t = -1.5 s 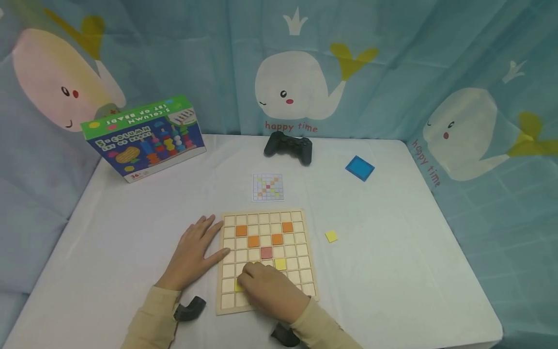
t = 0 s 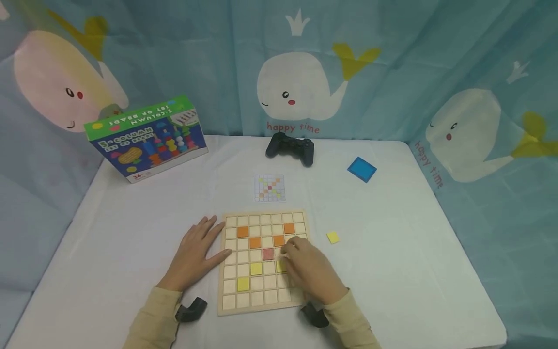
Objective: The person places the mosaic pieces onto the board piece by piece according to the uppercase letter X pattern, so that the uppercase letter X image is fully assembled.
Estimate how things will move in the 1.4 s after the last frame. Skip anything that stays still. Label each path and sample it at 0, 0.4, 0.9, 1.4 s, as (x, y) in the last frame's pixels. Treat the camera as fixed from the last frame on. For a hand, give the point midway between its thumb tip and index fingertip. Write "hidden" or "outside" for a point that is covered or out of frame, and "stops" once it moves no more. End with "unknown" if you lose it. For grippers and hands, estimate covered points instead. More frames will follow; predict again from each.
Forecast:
right hand: (277, 258) (324, 240) (327, 243) unknown

